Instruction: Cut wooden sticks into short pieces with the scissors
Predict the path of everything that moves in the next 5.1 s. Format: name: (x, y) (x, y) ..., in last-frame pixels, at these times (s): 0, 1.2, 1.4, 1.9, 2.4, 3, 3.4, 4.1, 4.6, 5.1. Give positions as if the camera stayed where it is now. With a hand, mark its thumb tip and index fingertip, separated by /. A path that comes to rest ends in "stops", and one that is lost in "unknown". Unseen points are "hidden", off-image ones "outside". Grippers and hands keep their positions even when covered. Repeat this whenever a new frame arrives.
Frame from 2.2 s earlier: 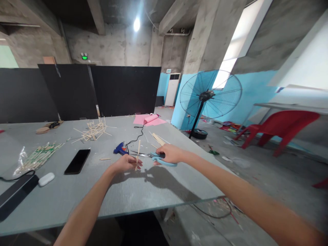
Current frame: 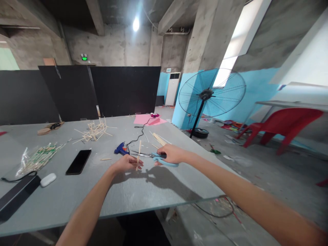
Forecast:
blue-handled scissors: (154, 156) (154, 156) (154, 156) (154, 156) (154, 156) (155, 156) (155, 157) (155, 157) (149, 144) (150, 149)
left hand: (142, 169)/(144, 165) (142, 169)/(143, 166) (142, 168)/(144, 166) (141, 169)/(143, 166) (142, 168)/(143, 166) (142, 168)/(143, 165) (142, 169)/(144, 166) (141, 168)/(143, 165) (143, 166)/(145, 166) (144, 165)/(141, 172)
right hand: (155, 165)/(164, 160) (155, 165)/(164, 161) (155, 165)/(164, 160) (155, 165)/(163, 161) (155, 165)/(163, 161) (155, 165)/(163, 161) (155, 165)/(163, 160) (156, 165)/(164, 161) (143, 157)/(145, 154) (143, 158)/(145, 156)

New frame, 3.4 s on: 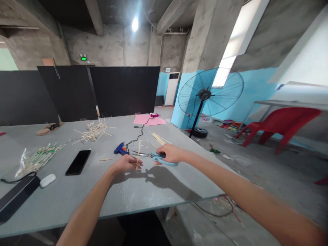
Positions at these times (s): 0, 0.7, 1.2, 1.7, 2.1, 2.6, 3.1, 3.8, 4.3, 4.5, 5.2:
blue-handled scissors: (154, 156) (154, 157) (149, 144) (150, 149) stops
long wooden stick: (138, 154) (138, 154) (139, 154) (142, 154) (144, 152) stops
left hand: (142, 169)/(143, 166) (141, 168)/(143, 165) (143, 166)/(145, 166) (144, 165)/(141, 172) (139, 166)/(139, 166) (133, 166)/(135, 167) (134, 168)/(138, 170) (135, 167)/(136, 167) (131, 166)/(133, 166) stops
right hand: (155, 164)/(163, 160) (155, 164)/(164, 161) (142, 157)/(145, 154) (142, 158)/(145, 156) (143, 156)/(146, 155) stops

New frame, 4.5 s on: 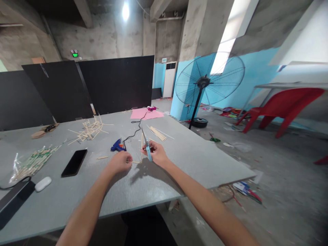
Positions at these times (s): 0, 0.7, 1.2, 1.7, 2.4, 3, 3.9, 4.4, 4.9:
short wooden stick: (134, 162) (134, 162) (134, 162) (134, 162) (134, 162) (134, 163) (112, 209) (120, 181) (120, 182)
left hand: (128, 163)/(131, 163) (129, 163)/(131, 163) (129, 163)/(131, 163) (129, 164)/(131, 163) (131, 164)/(133, 163) (141, 158)/(143, 156) (134, 185)/(139, 178) (134, 148)/(136, 150) (120, 182)/(119, 184)

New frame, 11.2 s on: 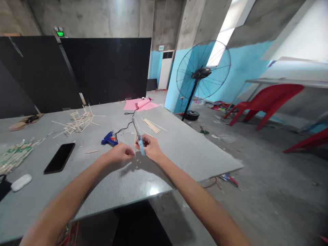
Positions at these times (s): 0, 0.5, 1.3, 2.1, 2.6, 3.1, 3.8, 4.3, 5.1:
short wooden stick: hidden hidden (120, 162) (127, 159) (127, 159) (127, 160) (127, 160) (127, 159) hidden

